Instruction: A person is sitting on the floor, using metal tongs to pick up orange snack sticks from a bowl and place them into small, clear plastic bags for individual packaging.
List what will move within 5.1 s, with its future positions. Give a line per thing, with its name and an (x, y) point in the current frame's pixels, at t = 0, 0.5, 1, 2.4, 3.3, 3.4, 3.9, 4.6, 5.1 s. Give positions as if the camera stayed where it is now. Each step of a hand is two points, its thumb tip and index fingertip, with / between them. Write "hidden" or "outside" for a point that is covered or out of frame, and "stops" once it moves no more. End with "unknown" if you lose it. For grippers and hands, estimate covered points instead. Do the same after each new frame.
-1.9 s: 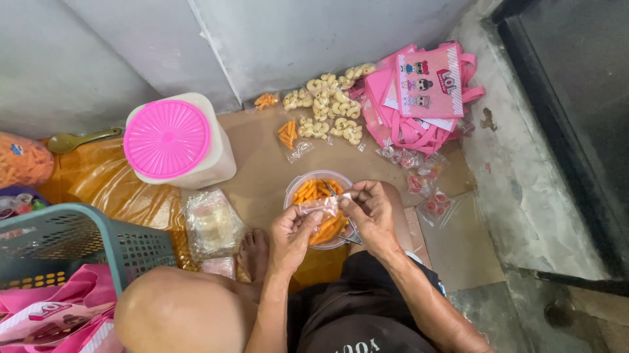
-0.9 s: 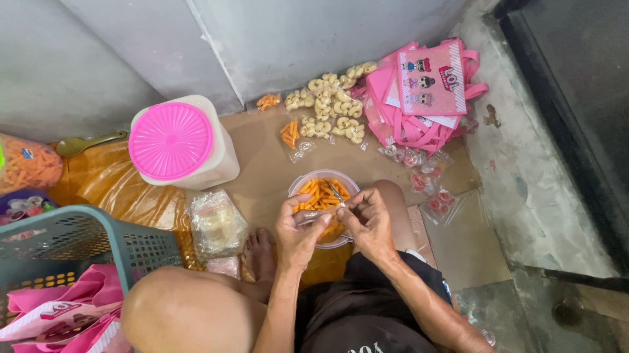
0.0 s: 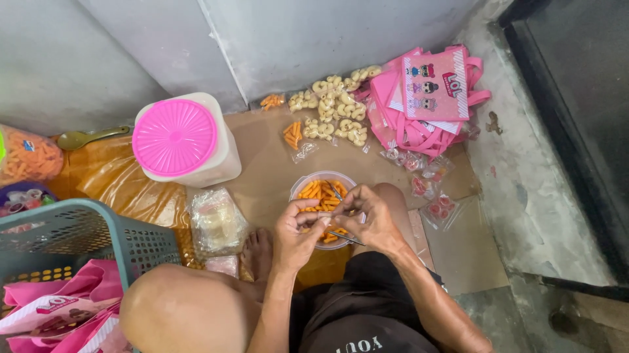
small clear plastic snack bag: (326, 225) (327, 225) (328, 224) (331, 219) (302, 141) (282, 112) stops
left hand: (329, 221)/(318, 201) (323, 219)/(310, 207) (319, 215)/(303, 207) (313, 210)/(309, 205) (145, 244)/(133, 231) (120, 249)/(122, 228) (219, 219)/(204, 221) (218, 218)/(198, 222) (187, 221)/(191, 214)
right hand: (334, 222)/(343, 204) (330, 222)/(338, 213) (344, 217)/(357, 209) (370, 196)/(344, 188) (320, 165)/(319, 164) (312, 169)/(310, 165) (321, 206)/(320, 201) (298, 229)/(296, 224) (288, 243)/(286, 236)

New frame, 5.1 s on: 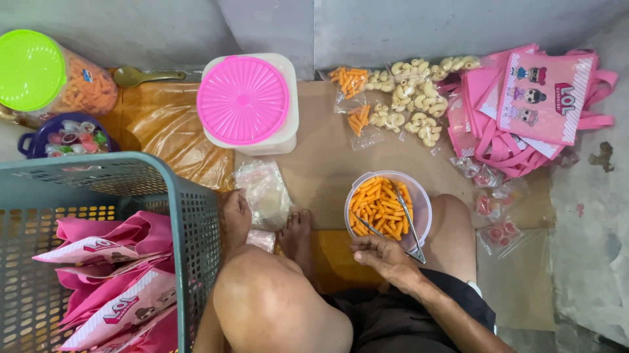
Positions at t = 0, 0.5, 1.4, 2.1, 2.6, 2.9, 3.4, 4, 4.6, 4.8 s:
small clear plastic snack bag: (258, 186) (322, 186) (388, 229) (347, 208) (372, 214) (363, 225) (330, 220) stops
metal tongs: (401, 227) (401, 227) (401, 227) (421, 241) (400, 233) (386, 250) (426, 228) (407, 206) (391, 234) (396, 233)
left hand: (242, 199)/(246, 192) (327, 193)/(325, 192) (411, 243)/(397, 228) (369, 216)/(371, 223) (414, 240)/(403, 230) (397, 229)/(382, 214) (329, 204)/(328, 201) (326, 201)/(327, 201) (334, 198)/(339, 201) (330, 200)/(335, 202)
right hand: (356, 257)/(350, 244) (360, 191)/(353, 178) (431, 228)/(422, 228) (450, 277)/(448, 254) (422, 271)/(421, 249) (409, 279)/(403, 257) (448, 251)/(446, 236) (426, 221)/(423, 221) (425, 260)/(417, 253) (423, 264)/(420, 249)

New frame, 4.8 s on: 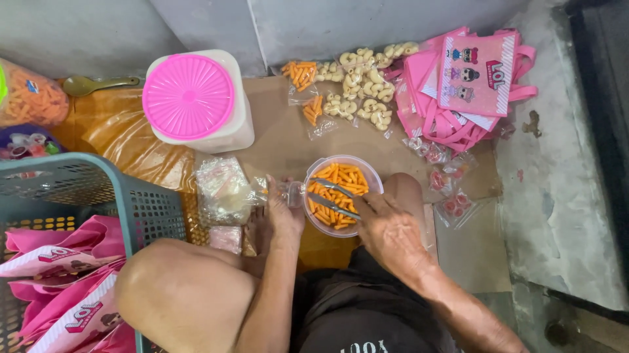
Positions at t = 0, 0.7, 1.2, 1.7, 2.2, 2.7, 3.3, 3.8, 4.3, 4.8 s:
metal tongs: (339, 200) (362, 190) (343, 207) (351, 177) (359, 196) (346, 197) (350, 185) (348, 190) (350, 206) (340, 209)
left hand: (274, 175)/(282, 178) (268, 175)/(275, 179) (286, 172)/(295, 178) (275, 175)/(280, 181) (269, 176)/(275, 183) (272, 178)/(275, 183) (273, 177)/(276, 184) (272, 177)/(276, 183) (274, 176)/(279, 182) (272, 174)/(284, 174)
right hand: (358, 222)/(355, 209) (379, 207)/(377, 197) (360, 223)/(357, 203) (368, 191)/(364, 188) (378, 214)/(374, 200) (358, 216)/(359, 198) (373, 202)/(368, 194) (364, 198)/(358, 197) (373, 224)/(369, 208) (359, 226)/(353, 207)

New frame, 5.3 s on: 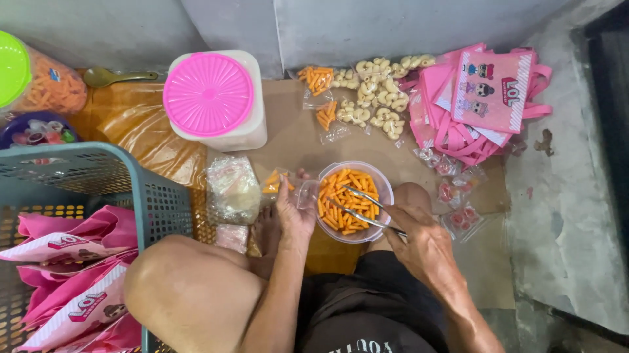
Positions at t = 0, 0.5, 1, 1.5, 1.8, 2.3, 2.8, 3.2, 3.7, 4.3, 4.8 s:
metal tongs: (369, 212) (357, 203) (371, 205) (350, 213) (361, 195) (374, 203) (345, 214) (360, 195) (350, 195) (333, 207) (356, 205)
left hand: (284, 176)/(290, 175) (284, 178)/(289, 178) (277, 178)/(287, 180) (283, 178)/(291, 183) (283, 178)/(289, 182) (279, 179)/(288, 183) (304, 179)/(307, 180) (290, 184)/(289, 184) (287, 182)/(285, 182) (286, 179)/(295, 183) (284, 180)/(287, 181)
right hand: (382, 230)/(381, 208) (364, 216)/(364, 204) (388, 222)/(388, 207) (370, 232)/(367, 212) (380, 208)/(373, 203) (384, 218)/(383, 203) (359, 235)/(359, 217) (381, 209)/(373, 199) (367, 205)/(363, 204) (358, 227)/(349, 214) (366, 221)/(365, 204)

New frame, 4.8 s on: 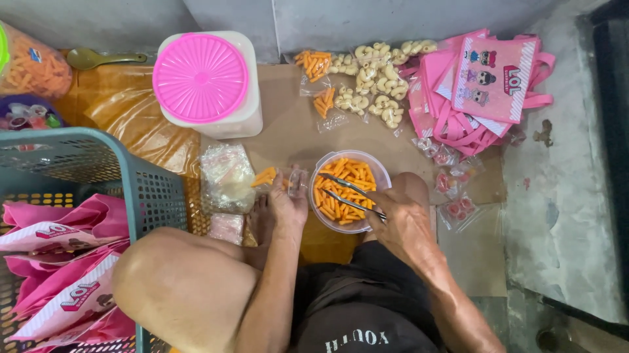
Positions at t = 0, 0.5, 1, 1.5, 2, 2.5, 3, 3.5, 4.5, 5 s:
small clear plastic snack bag: (279, 179) (279, 181) (280, 181) (278, 181) (277, 182) (294, 179) (282, 179) (289, 180) (285, 179) (283, 180)
metal tongs: (354, 196) (347, 200) (342, 198) (357, 198) (354, 206) (336, 200) (361, 191) (354, 198) (360, 184) (369, 185)
left hand: (280, 170)/(283, 171) (279, 172)/(280, 172) (278, 170)/(281, 171) (277, 171)/(277, 170) (277, 171)/(278, 174) (295, 165)/(301, 170) (285, 169)/(288, 173) (290, 169)/(297, 174) (286, 169)/(290, 172) (284, 169)/(288, 173)
right hand: (364, 212)/(362, 195) (361, 208)/(358, 201) (350, 205)/(352, 199) (374, 210)/(371, 200) (366, 215)/(365, 209) (343, 215)/(343, 196) (368, 208)/(374, 204) (370, 212)/(366, 199) (374, 187)/(373, 192) (383, 198)/(379, 185)

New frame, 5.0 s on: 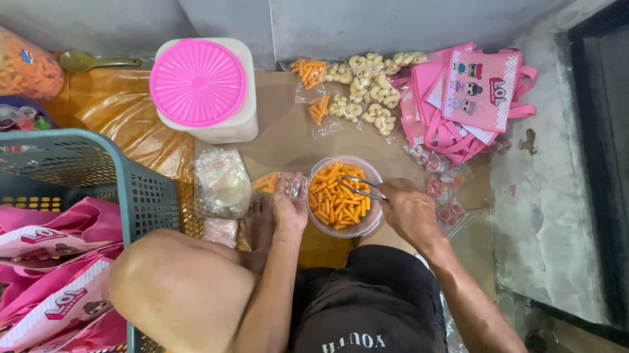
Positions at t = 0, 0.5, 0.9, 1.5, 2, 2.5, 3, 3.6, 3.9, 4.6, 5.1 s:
small clear plastic snack bag: (280, 184) (287, 186) (282, 184) (279, 185) (289, 183) (280, 184) (281, 183) (292, 181) (282, 180) (324, 178) (372, 190)
metal tongs: (366, 189) (330, 206) (373, 196) (375, 203) (337, 203) (341, 186) (365, 200) (342, 204) (363, 199) (379, 214) (393, 229)
left hand: (282, 174)/(285, 178) (287, 173)/(295, 175) (285, 175)/(289, 175) (282, 175)/(286, 177) (292, 174)/(298, 178) (283, 175)/(286, 176) (285, 174)/(288, 175) (295, 173)/(298, 174) (283, 171)/(285, 174) (347, 175)/(335, 165) (306, 198)/(357, 164)
right hand: (380, 202)/(376, 190) (351, 227)/(350, 213) (378, 213)/(382, 200) (384, 220)/(385, 204) (351, 219)/(347, 201) (349, 202)/(351, 192) (379, 217)/(378, 203) (359, 221)/(356, 205) (376, 219)/(378, 203) (346, 198)/(359, 177) (412, 186)/(419, 181)

